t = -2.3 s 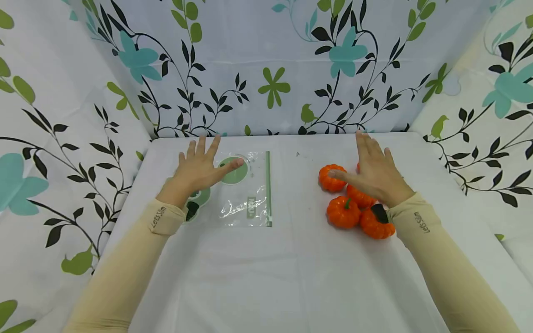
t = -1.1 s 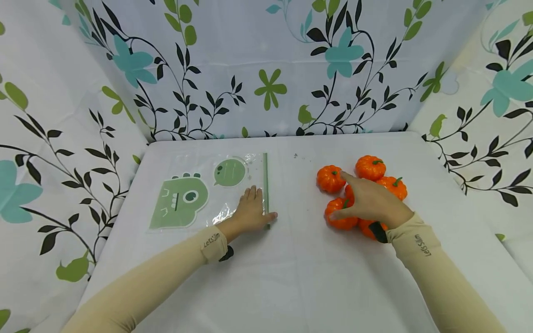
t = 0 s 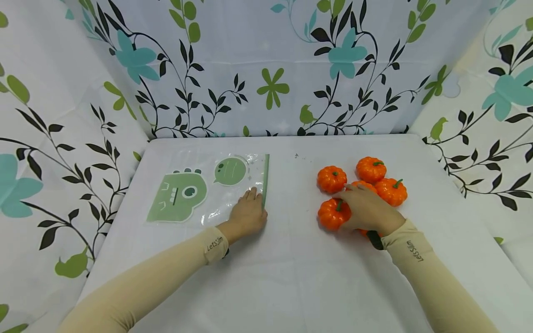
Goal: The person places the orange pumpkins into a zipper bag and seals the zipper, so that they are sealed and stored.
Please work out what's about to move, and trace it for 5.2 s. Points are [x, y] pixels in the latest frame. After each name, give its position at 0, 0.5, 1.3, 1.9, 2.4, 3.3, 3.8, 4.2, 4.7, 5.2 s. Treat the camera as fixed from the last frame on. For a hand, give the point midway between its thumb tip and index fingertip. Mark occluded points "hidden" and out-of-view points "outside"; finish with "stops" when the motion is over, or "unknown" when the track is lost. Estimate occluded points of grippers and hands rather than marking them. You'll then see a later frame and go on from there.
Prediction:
clear zipper bag with green dinosaur print: [212, 190] [211, 189] [215, 183] [219, 184] [222, 182] [221, 184] [225, 174] [222, 171] [216, 177] [217, 178]
small orange pumpkin: [334, 214] [320, 212] [288, 198] [276, 190] [271, 194] [257, 190] [244, 185] stops
left hand: [257, 201] [253, 206] [250, 201] [252, 196] [256, 195] [258, 193] [264, 188] [265, 187] [263, 190] [263, 191]
right hand: [331, 212] [317, 210] [285, 197] [274, 188] [266, 194] [265, 195] [264, 193] [263, 197] [312, 167] [325, 170]

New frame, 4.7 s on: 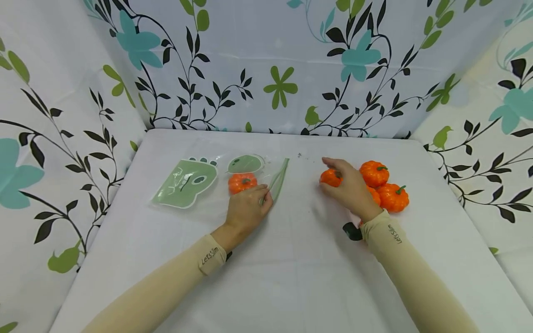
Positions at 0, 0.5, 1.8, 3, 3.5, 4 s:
small orange pumpkin: [242, 184] [242, 184] [242, 184] [242, 184] [233, 184] [218, 174]
small orange pumpkin: [332, 179] [332, 182] [320, 183] [276, 193] [259, 189] [238, 185]
right hand: [315, 172] [328, 175] [319, 182] [272, 195] [263, 195] [279, 187]

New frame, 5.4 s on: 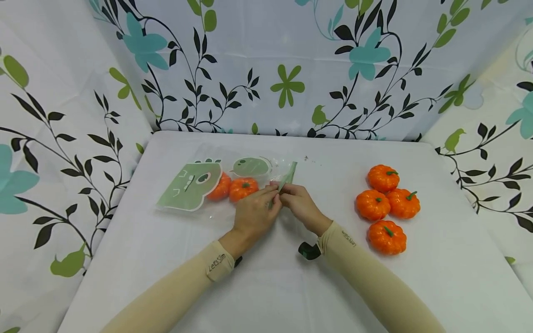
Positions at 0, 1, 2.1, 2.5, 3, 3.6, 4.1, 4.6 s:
small orange pumpkin: [386, 238] [386, 238] [387, 235] [384, 236] [353, 235] [294, 200] [285, 194] [282, 194]
right hand: [270, 189] [398, 211] [385, 236] [383, 237] [354, 233] [296, 199] [282, 192] [281, 194]

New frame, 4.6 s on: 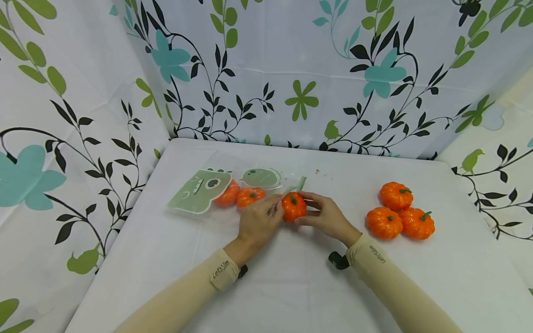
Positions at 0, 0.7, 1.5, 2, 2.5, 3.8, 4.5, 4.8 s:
small orange pumpkin: [251, 199] [242, 198] [230, 198] stops
small orange pumpkin: [293, 206] [272, 200] [255, 204] stops
small orange pumpkin: [384, 223] [384, 223] [384, 223] [384, 223] [384, 223] [384, 223] [369, 223] [337, 220]
right hand: [291, 206] [275, 203] [290, 201] [281, 207] [283, 207] [384, 222] [366, 224] [335, 221]

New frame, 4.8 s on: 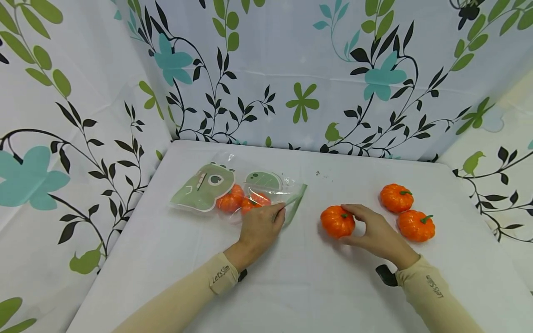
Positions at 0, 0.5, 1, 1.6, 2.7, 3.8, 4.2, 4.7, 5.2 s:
small orange pumpkin: [337, 221] [299, 215] [288, 210] [285, 204] [273, 190] [259, 187] stops
right hand: [335, 223] [295, 215] [281, 214] [283, 208] [282, 204] [332, 214] [401, 207] [419, 218] [417, 224]

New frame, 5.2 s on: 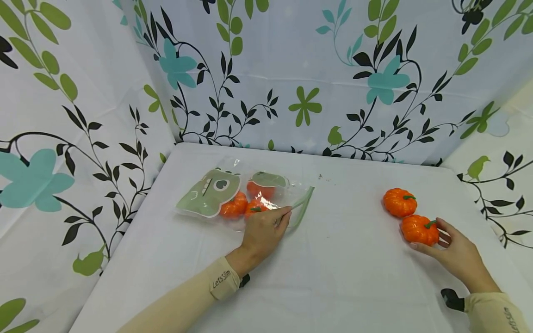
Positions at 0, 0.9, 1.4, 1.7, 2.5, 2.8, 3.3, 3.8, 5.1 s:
small orange pumpkin: [420, 231] [383, 228] [323, 222] [304, 219] [291, 214] [289, 208] [284, 202] [273, 197] [273, 197]
right hand: [421, 229] [384, 226] [323, 221] [303, 216] [292, 216] [290, 210] [287, 205] [300, 214] [307, 213]

